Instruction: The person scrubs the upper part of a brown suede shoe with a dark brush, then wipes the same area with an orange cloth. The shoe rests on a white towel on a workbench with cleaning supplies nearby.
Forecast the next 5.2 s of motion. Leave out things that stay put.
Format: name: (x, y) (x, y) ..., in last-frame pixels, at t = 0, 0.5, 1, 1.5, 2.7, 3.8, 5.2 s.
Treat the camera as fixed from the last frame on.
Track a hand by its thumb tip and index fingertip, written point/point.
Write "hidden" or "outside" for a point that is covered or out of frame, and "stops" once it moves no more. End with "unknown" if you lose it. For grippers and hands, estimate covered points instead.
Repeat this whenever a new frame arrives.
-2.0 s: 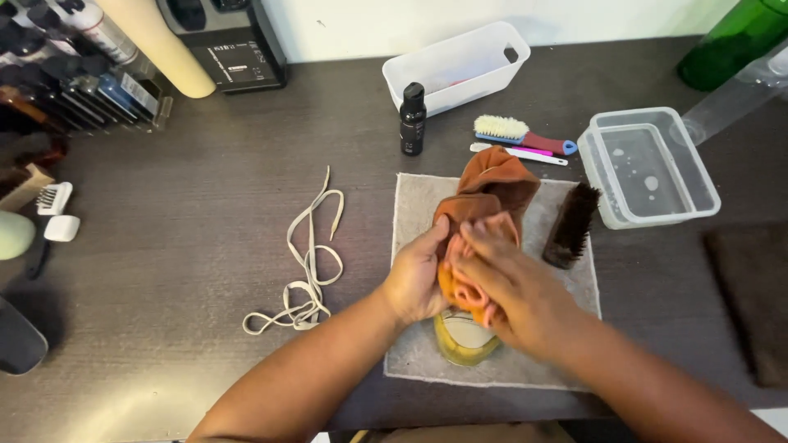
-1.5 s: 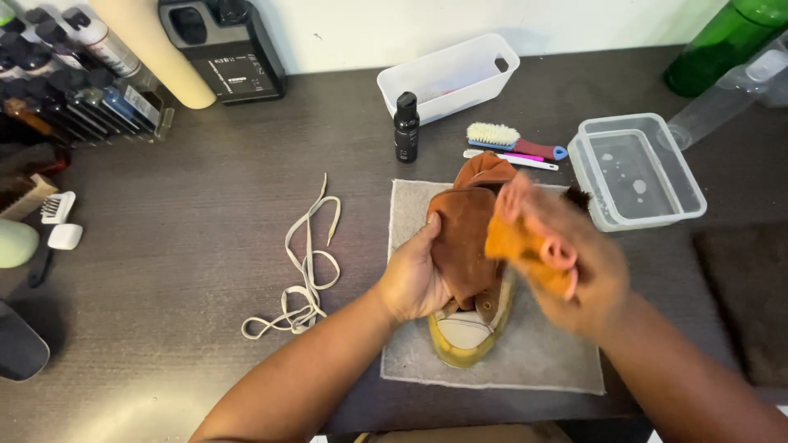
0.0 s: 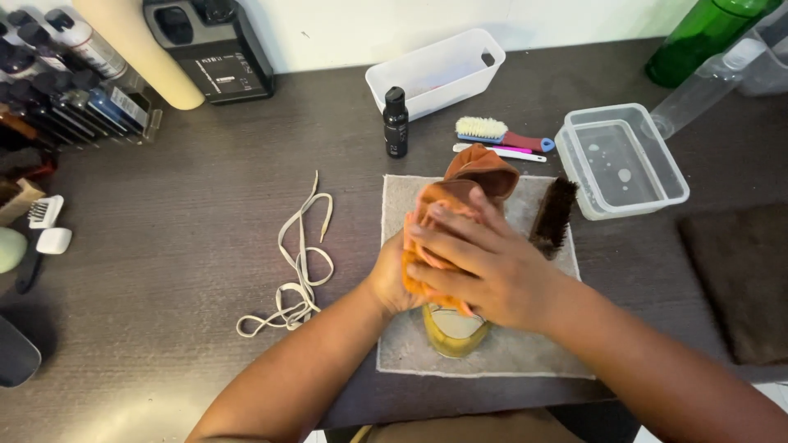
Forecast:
orange cloth: (440, 256) (514, 249) (484, 285) (446, 223) (552, 292) (619, 263) (619, 263)
clear flip-top bottle: (704, 90) (704, 90) (704, 90) (704, 90) (704, 90) (704, 90) (690, 144)
left hand: (432, 210)/(481, 225) (429, 209)/(474, 205) (428, 207)/(481, 213) (432, 214)/(468, 211) (430, 206)/(484, 209) stops
right hand: (445, 296)/(416, 272) (519, 283)/(487, 244) (492, 316)/(456, 285) (455, 266)/(416, 228) (551, 310)/(546, 274) (757, 101)/(771, 95) (705, 118)/(672, 127)

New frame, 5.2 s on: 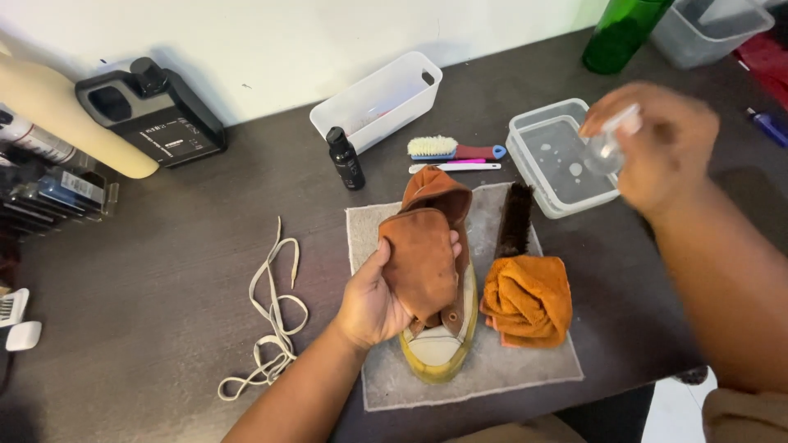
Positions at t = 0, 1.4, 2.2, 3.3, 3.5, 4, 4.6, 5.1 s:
clear flip-top bottle: (609, 141) (613, 242) (639, 168) (628, 145) (628, 136) (628, 127) (624, 112) (626, 110)
right hand: (617, 116)/(593, 126) (596, 247)/(597, 223) (564, 203)/(546, 190) (541, 184)/(525, 181) (542, 176)/(526, 176) (546, 164)/(527, 167) stops

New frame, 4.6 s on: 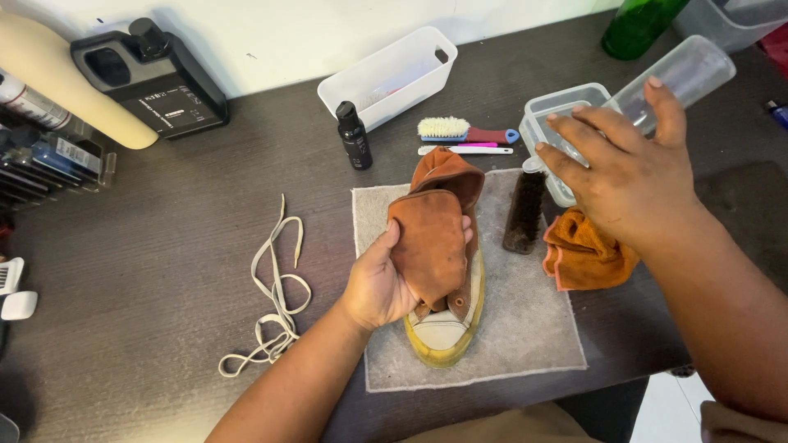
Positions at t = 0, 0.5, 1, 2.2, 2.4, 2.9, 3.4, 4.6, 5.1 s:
clear flip-top bottle: (654, 98) (656, 96) (655, 104) (623, 134) (624, 140) (694, 99) (684, 111) (693, 113) (693, 113)
dark bristle brush: (524, 213) (524, 213) (524, 213) (524, 213) (524, 213) (524, 213) (524, 213) (524, 213) (506, 241)
right hand: (567, 145)/(545, 148) (564, 149)/(545, 149) (563, 162)/(543, 164) (574, 169)/(563, 156) (598, 151)/(611, 110) (706, 66)/(732, 35) (701, 80)/(717, 59) (514, 269)/(507, 157) (507, 301)/(488, 196)

